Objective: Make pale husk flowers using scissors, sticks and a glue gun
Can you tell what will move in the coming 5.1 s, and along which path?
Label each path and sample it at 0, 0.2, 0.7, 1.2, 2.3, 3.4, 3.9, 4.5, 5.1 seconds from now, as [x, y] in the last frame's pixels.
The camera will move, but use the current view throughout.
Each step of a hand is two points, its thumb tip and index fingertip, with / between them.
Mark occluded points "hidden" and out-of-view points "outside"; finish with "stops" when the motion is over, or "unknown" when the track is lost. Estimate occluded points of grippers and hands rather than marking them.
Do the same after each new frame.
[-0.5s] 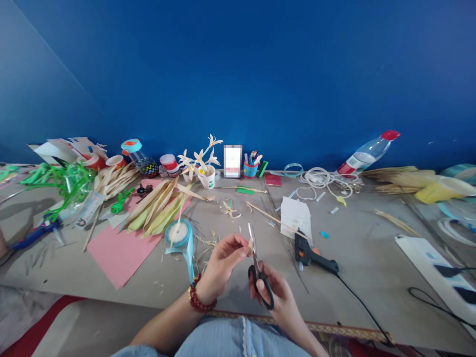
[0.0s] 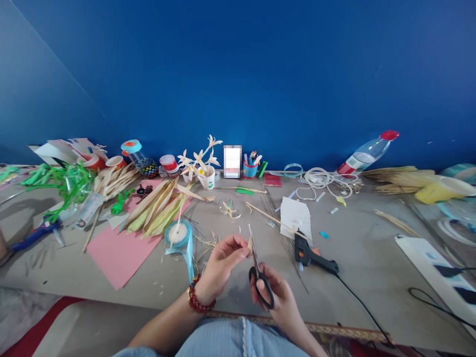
black-handled scissors: [257, 270] [264, 267] [271, 246] [278, 257] [257, 273] [259, 275] [259, 276] [265, 278] [277, 254]
small pale husk petal: [250, 245] [249, 245] [253, 260] [248, 252] [245, 245] [245, 247] [246, 249] [248, 250] [255, 264]
left hand: [249, 249]/[248, 249] [248, 250]/[247, 250] [252, 262]/[250, 258] [247, 256]/[247, 255] [246, 249]/[244, 254] [247, 252]/[244, 259] [248, 253]/[245, 261] [247, 254]/[244, 261] [256, 272]/[249, 273]
right hand: [256, 278]/[255, 283] [259, 273]/[262, 278] [255, 263]/[259, 249] [254, 262]/[263, 252] [260, 288]/[261, 287] [261, 290]/[263, 290] [262, 293]/[264, 290] [265, 291]/[270, 293] [259, 269]/[260, 255]

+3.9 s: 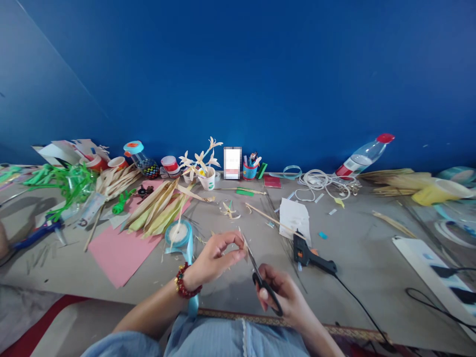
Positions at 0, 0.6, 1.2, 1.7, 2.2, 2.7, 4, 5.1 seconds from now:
black-handled scissors: [258, 274] [264, 276] [275, 252] [283, 255] [279, 254] [257, 263] [256, 275] [261, 271]
small pale husk petal: [245, 247] [247, 248] [254, 262] [249, 256] [246, 252] [236, 240] [239, 245] [238, 248]
left hand: [247, 251]/[244, 259] [246, 251]/[243, 259] [254, 270]/[248, 271] [238, 250]/[243, 254] [247, 254]/[248, 258] [239, 242]/[238, 248] [239, 251]/[240, 258] [240, 249]/[238, 257]
right hand: [261, 290]/[262, 288] [263, 288]/[269, 291] [258, 267]/[259, 254] [258, 259]/[267, 251] [252, 258]/[261, 251] [251, 275]/[256, 272] [257, 293]/[261, 288] [260, 284]/[265, 283]

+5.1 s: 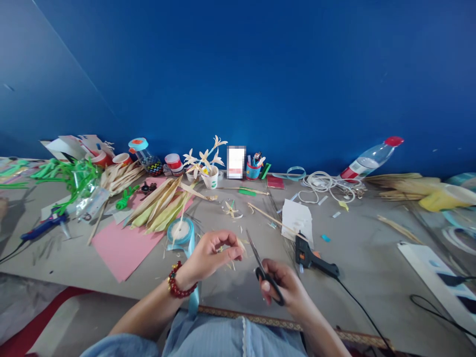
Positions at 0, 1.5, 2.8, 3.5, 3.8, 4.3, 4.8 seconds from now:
black-handled scissors: [263, 271] [270, 245] [266, 253] [256, 275] stops
small pale husk petal: [241, 247] [250, 255] [240, 244] stops
left hand: [243, 248]/[240, 257] [248, 261]/[250, 255] [241, 247]/[239, 250] [238, 243]/[236, 249] [238, 244]/[236, 248] stops
right hand: [262, 284]/[266, 283] [253, 260]/[257, 244] [255, 268]/[257, 262] [252, 292]/[262, 289] stops

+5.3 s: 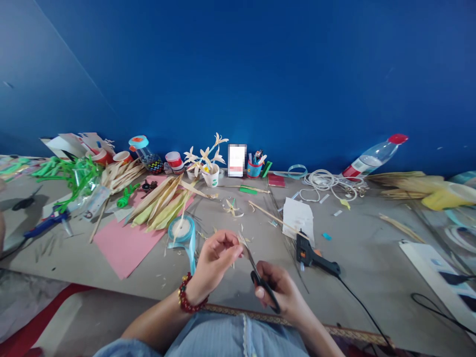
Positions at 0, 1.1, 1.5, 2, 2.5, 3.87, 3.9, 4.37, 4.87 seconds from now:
black-handled scissors: [257, 274] [259, 271] [267, 254] [261, 258] [263, 257] [270, 258] stops
small pale husk petal: [242, 243] [240, 241] [240, 238] [239, 216] hidden hidden hidden hidden hidden
pile of husk trimmings: hidden hidden hidden [217, 254] [217, 254] [222, 257] [221, 259] [216, 260] [213, 264]
left hand: [242, 245]/[238, 248] [240, 242]/[237, 247] [238, 237]/[236, 242] [235, 219]/[235, 223] [245, 216]/[245, 220] [222, 265]/[235, 254] [215, 261]/[229, 251] [214, 239]/[224, 233] [191, 264]/[193, 257]
right hand: [254, 290]/[262, 288] [258, 285]/[262, 285] [254, 265]/[258, 262] [250, 265]/[258, 265] [254, 262]/[260, 265] stops

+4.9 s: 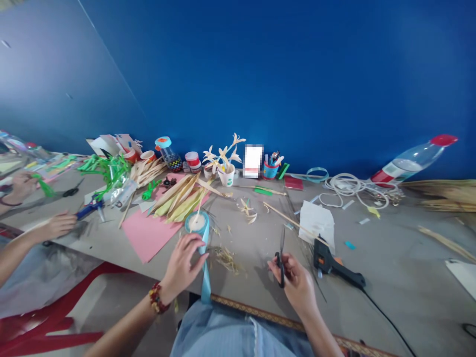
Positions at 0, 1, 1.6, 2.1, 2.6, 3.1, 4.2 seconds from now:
black-handled scissors: [281, 259] [279, 259] [283, 260] [290, 256] [288, 257] [284, 258] [280, 258]
loose light blue ribbon strip: [203, 244] [163, 222] [282, 229] [329, 181] [316, 183] stops
left hand: [205, 256]/[207, 250] [150, 227]/[153, 220] [267, 215]/[281, 220] [337, 169]/[343, 156] [251, 226]/[260, 221] [212, 267]/[218, 259] [206, 253]/[218, 247]
right hand: [270, 264]/[276, 266] [269, 264]/[274, 265] [274, 261]/[277, 265] [280, 256]/[282, 262] [278, 257]/[279, 260] [272, 260]/[276, 261] [268, 261]/[275, 264]

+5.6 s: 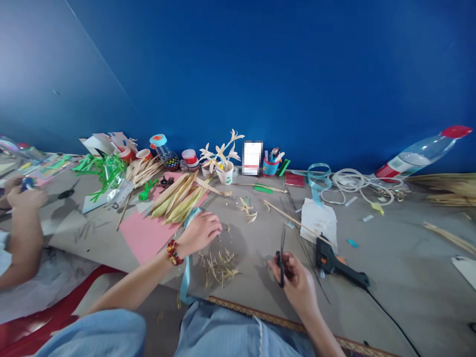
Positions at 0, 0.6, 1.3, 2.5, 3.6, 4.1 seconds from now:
left hand: [221, 229]/[220, 232] [222, 250]/[222, 253] [226, 200]/[232, 201] [220, 272]/[233, 265] [204, 250]/[218, 248] [214, 271]/[226, 260]

